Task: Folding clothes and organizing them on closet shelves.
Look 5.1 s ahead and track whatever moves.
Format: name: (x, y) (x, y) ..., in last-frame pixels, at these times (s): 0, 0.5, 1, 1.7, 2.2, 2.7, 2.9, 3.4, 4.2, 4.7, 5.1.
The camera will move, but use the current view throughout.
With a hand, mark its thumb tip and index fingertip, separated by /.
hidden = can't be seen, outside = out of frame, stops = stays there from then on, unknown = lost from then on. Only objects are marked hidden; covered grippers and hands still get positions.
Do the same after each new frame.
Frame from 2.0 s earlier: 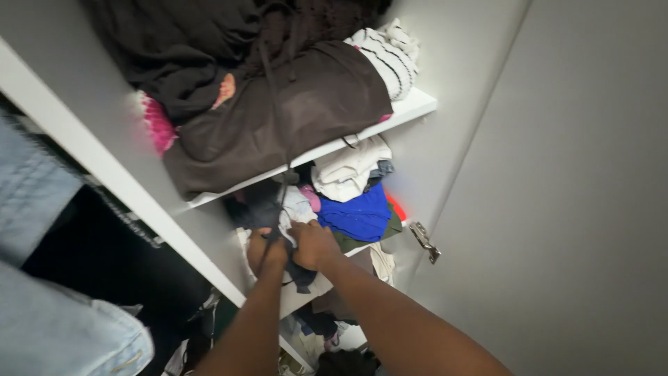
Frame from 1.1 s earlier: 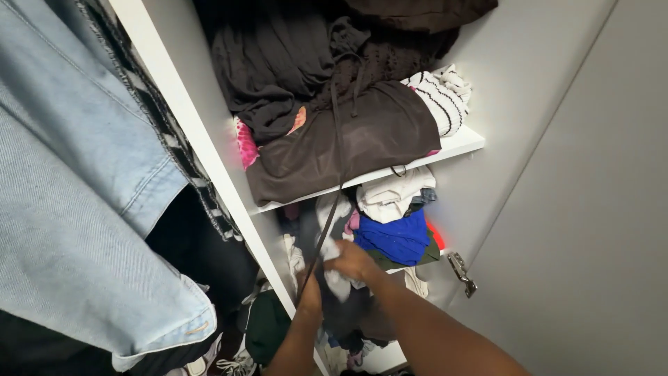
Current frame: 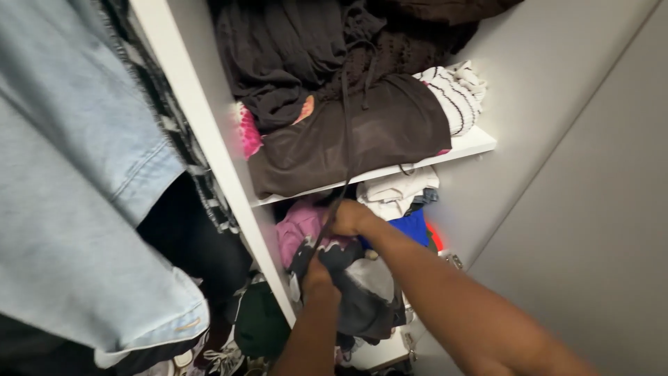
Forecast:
pink long-sleeved top: (301, 227) (310, 259) outside outside outside outside hidden outside outside hidden hidden
dark gray and white bundle of clothes: (353, 284) (354, 311) outside outside outside outside outside outside outside hidden hidden
left hand: (316, 248)/(327, 250) (332, 275)/(333, 271) (340, 364)/(343, 352) outside outside outside outside outside outside outside unknown
right hand: (327, 233)/(326, 228) (293, 241)/(312, 251) (317, 296)/(336, 308) outside outside outside outside outside outside outside unknown

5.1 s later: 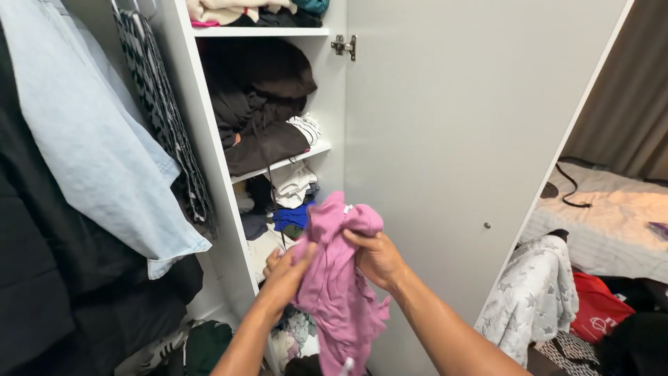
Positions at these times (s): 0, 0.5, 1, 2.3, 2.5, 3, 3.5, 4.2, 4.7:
pink long-sleeved top: (339, 280) (331, 288) (312, 269) (307, 234) (306, 228) (304, 249) (324, 251) (324, 250) (331, 245)
left hand: (308, 247)/(300, 237) (314, 240)/(329, 238) (282, 208)/(290, 209) (229, 164)/(213, 162) (251, 152)/(239, 172) (308, 176)/(305, 173) (324, 186)/(324, 180) (313, 208)/(310, 195) (300, 212)/(304, 211)
right hand: (347, 233)/(341, 216) (346, 223)/(338, 219) (352, 225)/(342, 213) (365, 141)/(366, 141) (361, 141)/(357, 147) (311, 193)/(303, 181) (325, 185)/(322, 168) (315, 188)/(315, 183) (336, 153)/(334, 158)

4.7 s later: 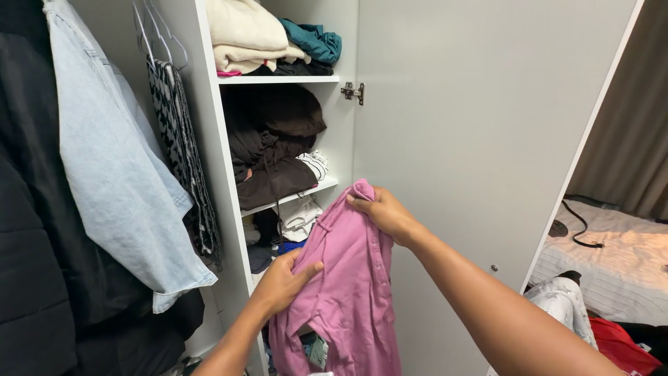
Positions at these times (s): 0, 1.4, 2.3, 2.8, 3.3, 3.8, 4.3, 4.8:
pink long-sleeved top: (342, 287) (342, 262) (335, 312) (356, 317) (358, 281) (337, 262) (318, 251) (276, 248)
left hand: (313, 254)/(316, 252) (309, 242)/(308, 223) (318, 255)/(328, 255) (342, 266)/(342, 264) (332, 276)/(343, 278) (317, 265)/(326, 257) (325, 265)/(324, 268) (288, 264)/(285, 267)
right hand: (349, 198)/(347, 202) (364, 239)/(350, 246) (365, 256)/(363, 257) (354, 288)/(357, 269) (357, 300)/(352, 291) (350, 261)/(341, 254) (322, 236)/(315, 239) (298, 247)/(291, 259)

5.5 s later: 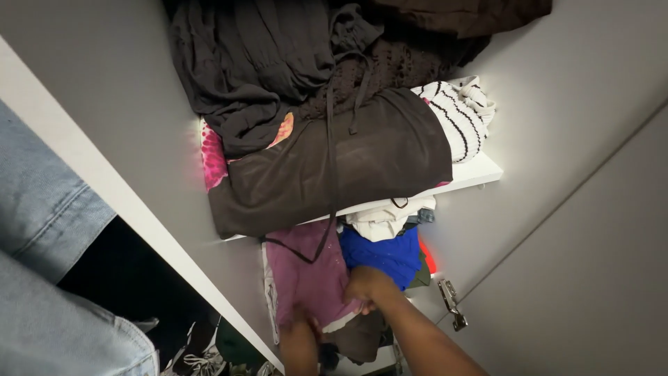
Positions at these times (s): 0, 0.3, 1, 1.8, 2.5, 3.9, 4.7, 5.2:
pink long-sleeved top: (308, 277) (316, 279) (297, 273) (297, 264) (286, 270) stops
left hand: (300, 304)/(315, 319) (302, 262)/(293, 239) (299, 272)/(293, 264) (307, 276)/(295, 251) outside outside outside outside
right hand: (343, 300)/(356, 302) (326, 250)/(333, 239) (307, 267)/(308, 238) (312, 282)/(316, 255) outside outside outside outside

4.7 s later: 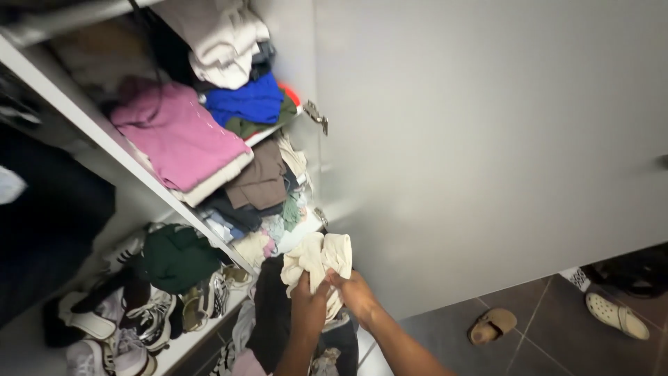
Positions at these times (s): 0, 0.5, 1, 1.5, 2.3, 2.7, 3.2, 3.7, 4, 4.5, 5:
cream short-sleeved top: (317, 266) (305, 296) outside (219, 228) (254, 279) outside (108, 332) (140, 242) (101, 229) (144, 303) (220, 250)
left hand: (327, 280)/(320, 268) (295, 260)/(285, 223) (252, 262)/(270, 241) (204, 207)/(250, 204) (311, 293)/(341, 242) (236, 262)/(268, 224) (11, 88)/(98, 87) (16, 125)/(65, 102) (79, 95)/(116, 97) (139, 57)/(169, 60) (135, 61)/(187, 73)
right hand: (330, 271)/(322, 277) (313, 244)/(300, 257) (256, 306)/(265, 248) (217, 309)/(214, 248) (349, 204)/(288, 211) (304, 238)/(304, 183) (281, 271)/(287, 240) (318, 165)/(315, 135) (238, 196)/(231, 97) (222, 79)/(205, 74) (276, 40)/(273, 24)

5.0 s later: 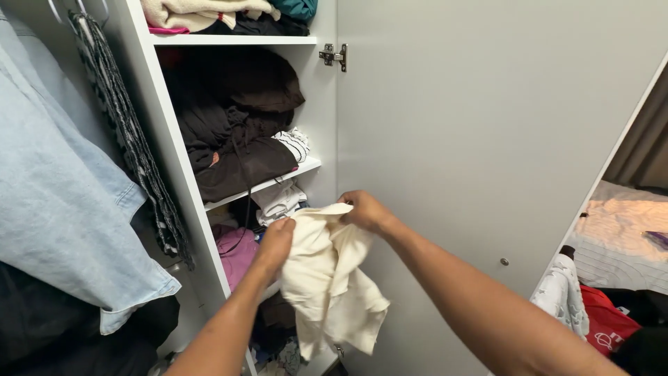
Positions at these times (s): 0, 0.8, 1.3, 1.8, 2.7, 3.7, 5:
cream short-sleeved top: (329, 277) (301, 301) (311, 270) (317, 251) (323, 252) (342, 248) (350, 250)
left hand: (297, 223)/(307, 225) (241, 242)/(250, 245) (271, 173)/(270, 182) (307, 169)/(313, 167) (289, 214)/(299, 212) (306, 214)/(308, 203) (316, 203)/(314, 197)
right hand: (340, 218)/(338, 212) (358, 220)/(359, 222) (340, 166)/(336, 172) (309, 173)/(318, 165) (318, 151)/(312, 151) (340, 153)/(334, 158) (355, 159)/(351, 164)

